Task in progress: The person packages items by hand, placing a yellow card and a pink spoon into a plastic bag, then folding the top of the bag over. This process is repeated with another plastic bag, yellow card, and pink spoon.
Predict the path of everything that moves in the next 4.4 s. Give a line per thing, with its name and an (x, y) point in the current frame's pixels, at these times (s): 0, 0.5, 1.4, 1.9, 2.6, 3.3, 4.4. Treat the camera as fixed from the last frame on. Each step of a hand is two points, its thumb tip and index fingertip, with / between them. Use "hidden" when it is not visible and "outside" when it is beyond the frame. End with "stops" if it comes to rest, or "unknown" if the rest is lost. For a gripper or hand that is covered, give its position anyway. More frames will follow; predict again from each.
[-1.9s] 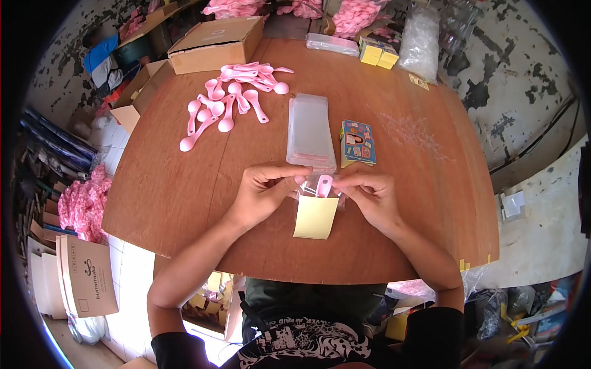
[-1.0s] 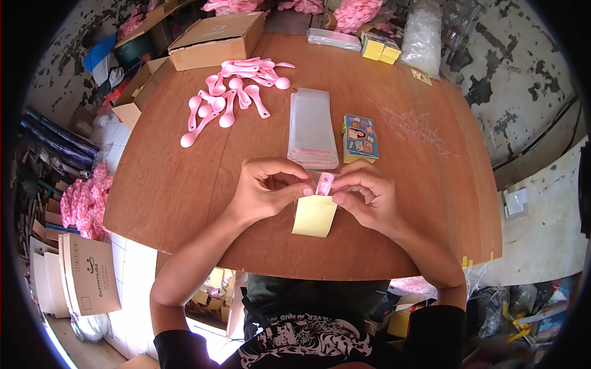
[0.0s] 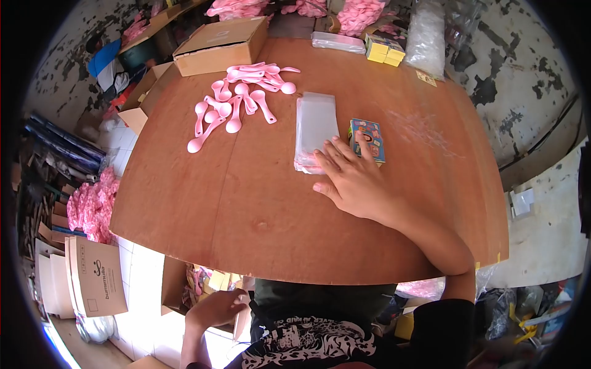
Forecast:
clear plastic bag: (316, 129) (316, 129) (314, 131) (312, 144) (289, 160) (303, 163) (310, 193)
yellow card with blue printed front: (368, 139) (368, 139) (368, 139) (368, 139) (368, 139) (368, 139) (360, 149)
left hand: (244, 307)/(241, 291) (322, 224)/(326, 207) (288, 162)/(303, 147) (306, 172)/(316, 154) (295, 140)/(293, 128) (306, 153)/(307, 141) (323, 173)/(324, 172)
right hand: (317, 182)/(320, 153) (320, 181)/(324, 153) (327, 143)/(327, 145) (320, 203)/(321, 194) (381, 144)/(383, 137) (421, 118)/(417, 117) (395, 148)/(387, 142)

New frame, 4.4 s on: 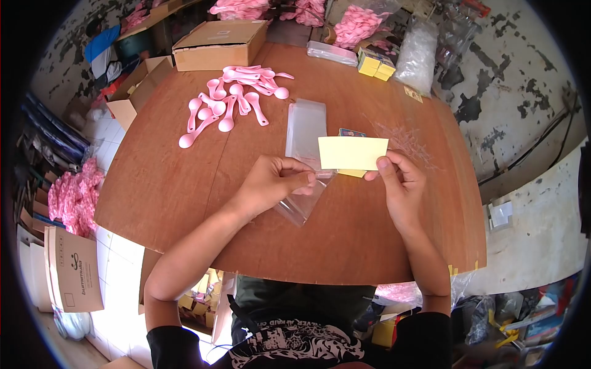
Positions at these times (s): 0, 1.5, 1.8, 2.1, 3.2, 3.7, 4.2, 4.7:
clear plastic bag: (303, 192) (325, 196) (328, 202) (325, 208) (297, 214) (291, 198) (299, 195) (302, 199)
yellow card with blue printed front: (353, 153) (331, 193) (327, 205) (321, 212) (280, 224) (284, 207) (292, 203) (295, 206)
pink plastic spoon: (257, 107) (257, 107) (257, 107) (257, 107) (253, 105) (265, 97) (362, 133) (333, 162)
left hand: (314, 175)/(314, 174) (348, 186)/(346, 180) (357, 177)/(356, 175) (367, 171)/(366, 173) (308, 225)/(313, 212) (311, 203)/(315, 177) (314, 195)/(314, 174) (319, 199)/(321, 168)
right hand: (383, 155)/(376, 150) (359, 185)/(353, 177) (357, 191)/(350, 179) (356, 197)/(347, 185) (266, 115)/(268, 107) (284, 102)/(284, 97) (394, 117)/(384, 108) (350, 141)/(349, 136)

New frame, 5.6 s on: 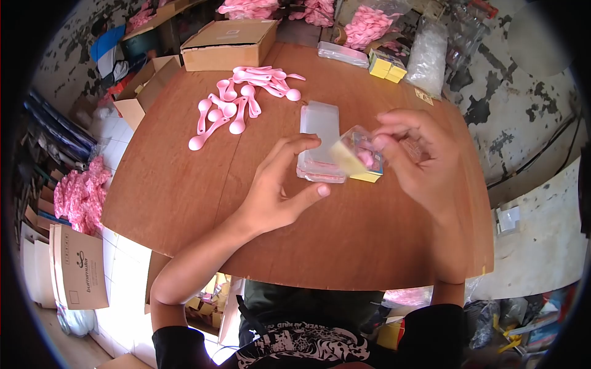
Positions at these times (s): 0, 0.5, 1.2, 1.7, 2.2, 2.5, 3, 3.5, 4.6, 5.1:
clear plastic bag: (356, 152) (323, 225) (331, 223) (325, 197) (321, 192) (325, 193) (322, 203) (319, 203) (322, 196) (298, 310)
yellow card with blue printed front: (347, 159) (316, 237) (322, 237) (319, 214) (318, 209) (321, 206) (321, 205) (318, 205) (322, 198) (294, 311)
pink plastic spoon: (366, 156) (339, 214) (343, 215) (338, 191) (335, 184) (339, 181) (339, 181) (338, 181) (344, 178) (316, 307)
left hand: (323, 183)/(314, 140) (328, 191)/(334, 176) (324, 203)/(337, 177) (318, 181)/(321, 156) (316, 176)/(315, 149) (315, 175)/(315, 164) (312, 174)/(318, 169) (304, 175)/(314, 169) (316, 191)/(318, 166) (293, 320)/(300, 304)
right hand: (381, 133)/(382, 116) (344, 175)/(346, 169) (379, 160)/(379, 159) (441, 133)/(443, 128) (340, 182)/(333, 178) (345, 179)/(339, 177) (350, 183)/(339, 181) (351, 183)/(338, 182) (339, 195)/(348, 168) (356, 194)/(358, 167)

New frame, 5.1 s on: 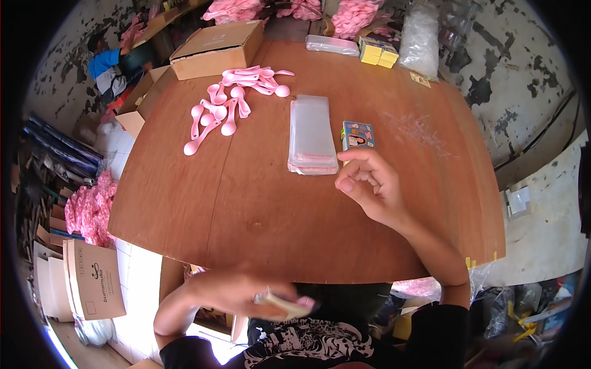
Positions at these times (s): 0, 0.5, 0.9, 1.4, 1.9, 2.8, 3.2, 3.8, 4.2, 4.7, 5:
clear plastic bag: (312, 134) (312, 134) (312, 134) (314, 127) (310, 132) (295, 177) (295, 179) (292, 206) (297, 199) (304, 196) (304, 198)
yellow card with blue printed front: (358, 136) (358, 136) (358, 136) (358, 136) (358, 136) (357, 140) (357, 134) (344, 163) (327, 179) (312, 196) (312, 199)
left hand: (283, 315)/(291, 299) (271, 329)/(275, 310) (326, 192)/(327, 183) (298, 157)/(303, 140) (303, 168)/(301, 139) (302, 155)/(306, 159) (304, 157)/(306, 161) (321, 183)/(324, 183) (324, 180)/(327, 181) stops
right hand: (339, 184)/(340, 156) (316, 179)/(319, 154) (325, 176)/(331, 149) (327, 168)/(332, 141) (335, 165)/(330, 159) (366, 147)/(369, 147) (370, 146)/(374, 144) (365, 139)/(363, 137) (349, 160)/(345, 153) (339, 181)/(330, 176) (340, 186)/(332, 180)

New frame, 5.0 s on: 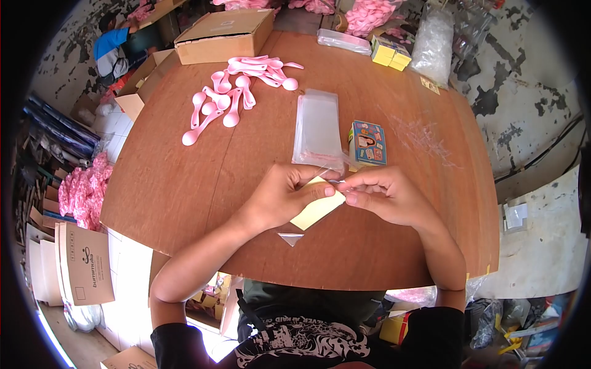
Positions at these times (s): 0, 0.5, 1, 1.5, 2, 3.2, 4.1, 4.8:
clear plastic bag: (312, 205) (306, 222) (310, 175) (299, 165) (310, 185) (361, 130) (320, 222) (330, 210)
yellow card with blue printed front: (317, 204) (298, 232) (306, 206) (301, 198) (304, 205) (349, 139) (312, 240) (320, 233)
pink plastic spoon: hidden hidden (267, 76) (261, 85) (369, 106) (385, 110) (317, 208) (320, 199)
left hand: (331, 187)/(335, 182) (342, 198)/(350, 182) (332, 178)/(329, 153) (320, 164)/(318, 139) (330, 179)/(327, 156) (314, 156)/(317, 134) (329, 184)/(334, 164) (323, 182)/(333, 157)
right hand: (349, 194)/(341, 186) (333, 215)/(323, 208) (275, 93)/(279, 93) (270, 90)/(276, 92) (411, 78)/(396, 74) (392, 106)/(384, 97) (342, 171)/(346, 165) (465, 124)/(462, 122)

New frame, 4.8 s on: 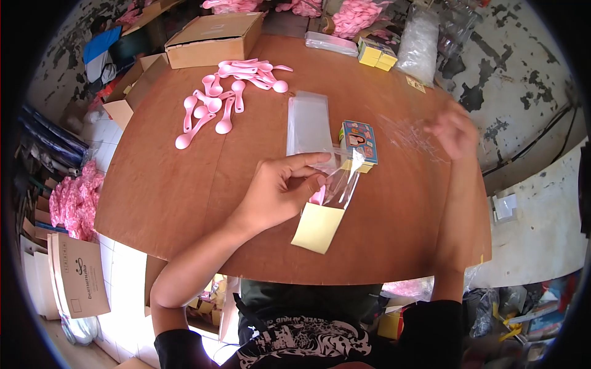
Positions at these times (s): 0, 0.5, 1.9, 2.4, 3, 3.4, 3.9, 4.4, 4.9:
clear plastic bag: (327, 205) (322, 222) (327, 196) (329, 201) (321, 213) hidden hidden hidden hidden
yellow card with blue printed front: (318, 228) (317, 239) (325, 211) (328, 210) (318, 223) hidden hidden hidden hidden
pink plastic spoon: (318, 195) (324, 206) (318, 180) (322, 178) (320, 186) hidden hidden hidden hidden
clear plastic bag: (308, 124) (308, 124) (308, 124) (308, 124) (308, 124) (313, 131) (312, 131) (312, 134) (316, 184)
yellow card with blue printed front: (359, 141) (359, 141) (359, 141) (359, 141) (359, 141) (359, 141) (359, 141) (365, 145) (383, 156)
left hand: (319, 179)/(328, 155) (320, 188)/(331, 161) (318, 166)/(321, 157) (314, 170)/(322, 165) (317, 207)/(319, 180) (219, 305)/(224, 286) (295, 159)/(309, 142) (305, 132)/(303, 128) (318, 185)/(322, 169)
right hand: (451, 119)/(449, 118) (345, 170)/(351, 164) (343, 173)/(338, 169) (352, 173)/(344, 173) (343, 192)/(347, 180) (322, 145)/(324, 136) (328, 133)/(326, 132) (367, 165)/(367, 150) (412, 147)/(401, 141)

